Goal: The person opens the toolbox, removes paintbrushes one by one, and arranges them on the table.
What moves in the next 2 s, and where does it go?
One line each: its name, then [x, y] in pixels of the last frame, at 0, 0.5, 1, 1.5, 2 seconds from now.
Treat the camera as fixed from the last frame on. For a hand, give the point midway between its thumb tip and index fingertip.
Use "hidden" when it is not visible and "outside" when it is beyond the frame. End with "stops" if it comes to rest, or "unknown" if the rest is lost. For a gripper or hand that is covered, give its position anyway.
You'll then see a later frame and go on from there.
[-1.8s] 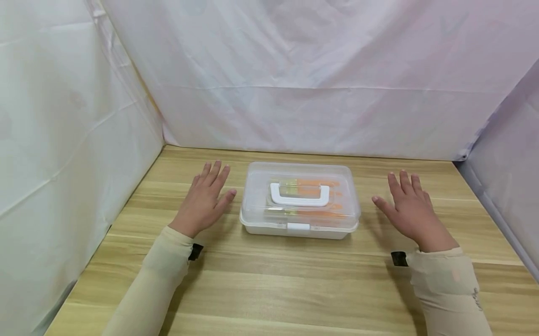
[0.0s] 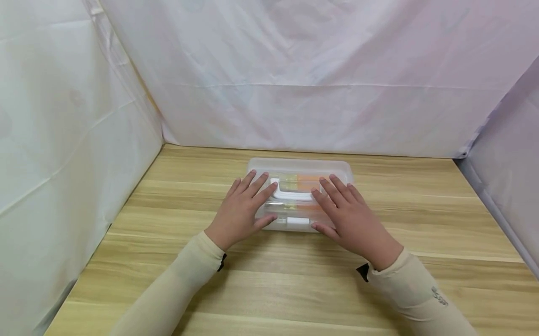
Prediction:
white plastic toolbox with clear lid: [300, 196] [299, 190] [298, 185] stops
left hand: [277, 202] [276, 195] [288, 202] [292, 201] [291, 198]
right hand: [315, 209] [312, 205] [311, 202] [310, 200] [307, 198]

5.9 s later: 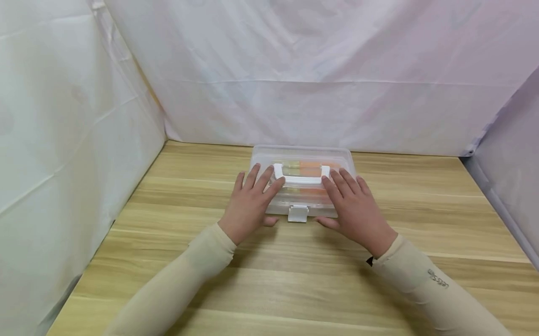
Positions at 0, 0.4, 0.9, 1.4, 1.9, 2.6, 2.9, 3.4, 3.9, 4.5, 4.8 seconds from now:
left hand: [281, 202] [272, 194] [268, 190] [267, 191] [270, 192] [272, 186] [272, 185] [268, 187] [262, 196] [259, 206] [258, 210]
right hand: [323, 201] [340, 192] [345, 191] [344, 192] [344, 193] [342, 192] [341, 190] [340, 188] [344, 182] [346, 175] [346, 170]

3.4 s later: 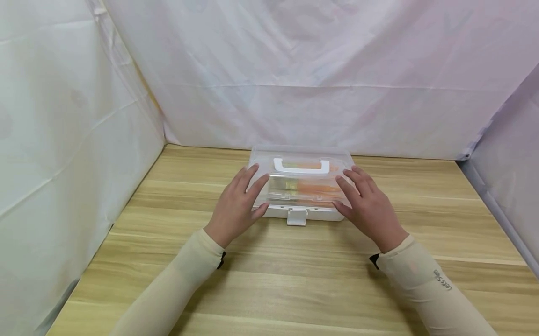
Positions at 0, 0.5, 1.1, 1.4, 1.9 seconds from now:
left hand: [267, 190] [261, 198] [258, 209] [257, 213] [259, 217]
right hand: [338, 190] [342, 184] [344, 177] [344, 172] [344, 169]

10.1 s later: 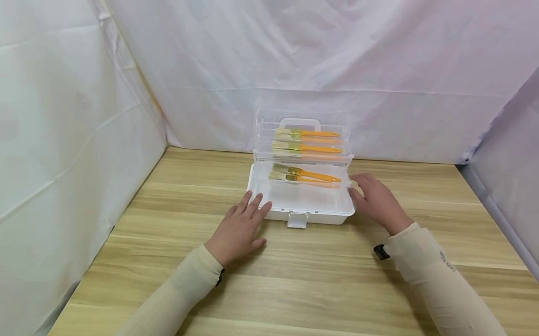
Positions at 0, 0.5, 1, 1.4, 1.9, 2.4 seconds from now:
left hand: [268, 223] [252, 200] [254, 190] unknown

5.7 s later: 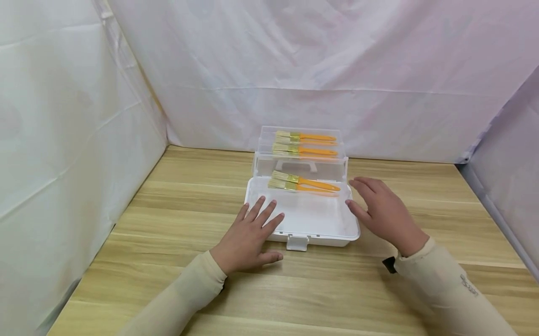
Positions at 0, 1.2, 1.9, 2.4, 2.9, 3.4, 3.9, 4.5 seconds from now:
right hand: [351, 194] [321, 172] [311, 178] [310, 179] [310, 181] [309, 182] stops

